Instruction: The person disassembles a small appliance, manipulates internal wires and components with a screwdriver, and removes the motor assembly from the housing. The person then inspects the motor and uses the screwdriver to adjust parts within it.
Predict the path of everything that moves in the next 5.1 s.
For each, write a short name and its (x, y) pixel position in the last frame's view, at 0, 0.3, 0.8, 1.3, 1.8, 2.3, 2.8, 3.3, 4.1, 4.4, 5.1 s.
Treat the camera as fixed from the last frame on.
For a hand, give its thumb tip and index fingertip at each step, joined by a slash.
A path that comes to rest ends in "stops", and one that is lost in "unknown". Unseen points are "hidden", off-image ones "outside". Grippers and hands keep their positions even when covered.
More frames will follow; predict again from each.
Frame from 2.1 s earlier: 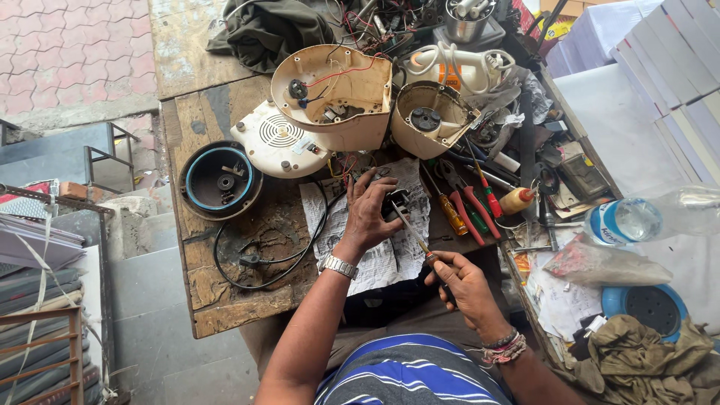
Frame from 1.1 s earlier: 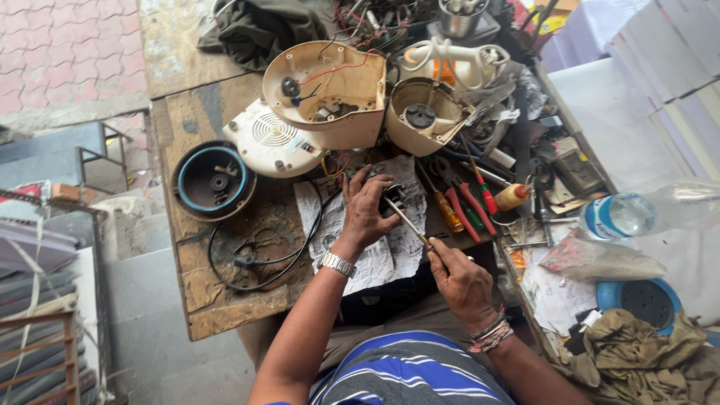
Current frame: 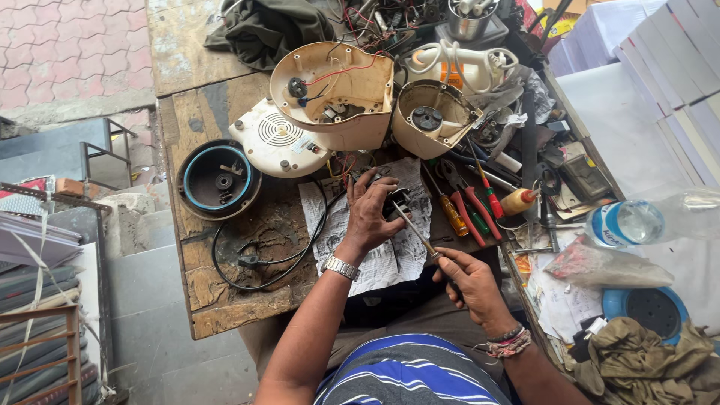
right hand: (444, 262)/(436, 252) (442, 261)/(438, 246) (448, 254)/(435, 252) (445, 256)/(440, 251) (449, 250)/(436, 250) (452, 257)/(445, 242) (460, 250)/(444, 243) (455, 251)/(440, 243) (449, 259)/(441, 248) stops

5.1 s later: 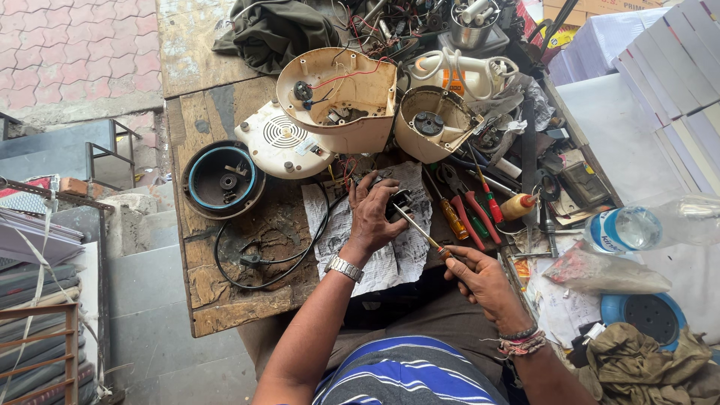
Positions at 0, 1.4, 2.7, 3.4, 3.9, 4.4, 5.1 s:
black-handled screwdriver: (436, 245) (435, 246) (447, 233) (449, 232) (445, 237) stops
right hand: (450, 262)/(446, 250) (446, 265)/(444, 248) (472, 243)/(500, 219) (508, 245)/(480, 237) (486, 250)/(474, 244) (478, 254)/(479, 236) (491, 257)/(466, 253)

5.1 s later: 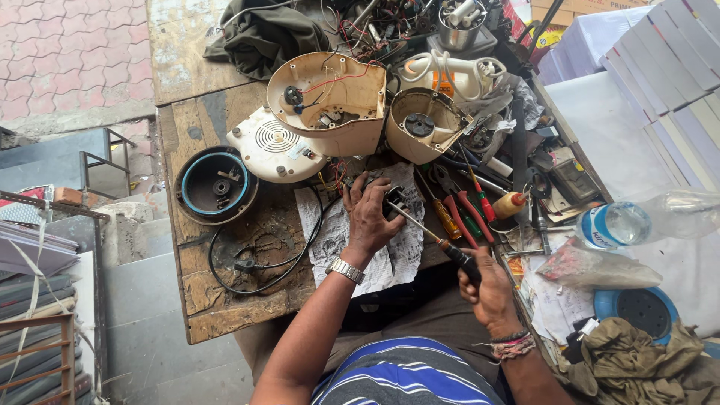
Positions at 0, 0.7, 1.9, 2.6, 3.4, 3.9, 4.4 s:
right hand: (485, 256)/(461, 253) (486, 259)/(481, 248) (481, 257)/(463, 253) (496, 254)/(462, 252) (483, 250)/(461, 246) (461, 262)/(460, 251) (473, 263)/(472, 252)

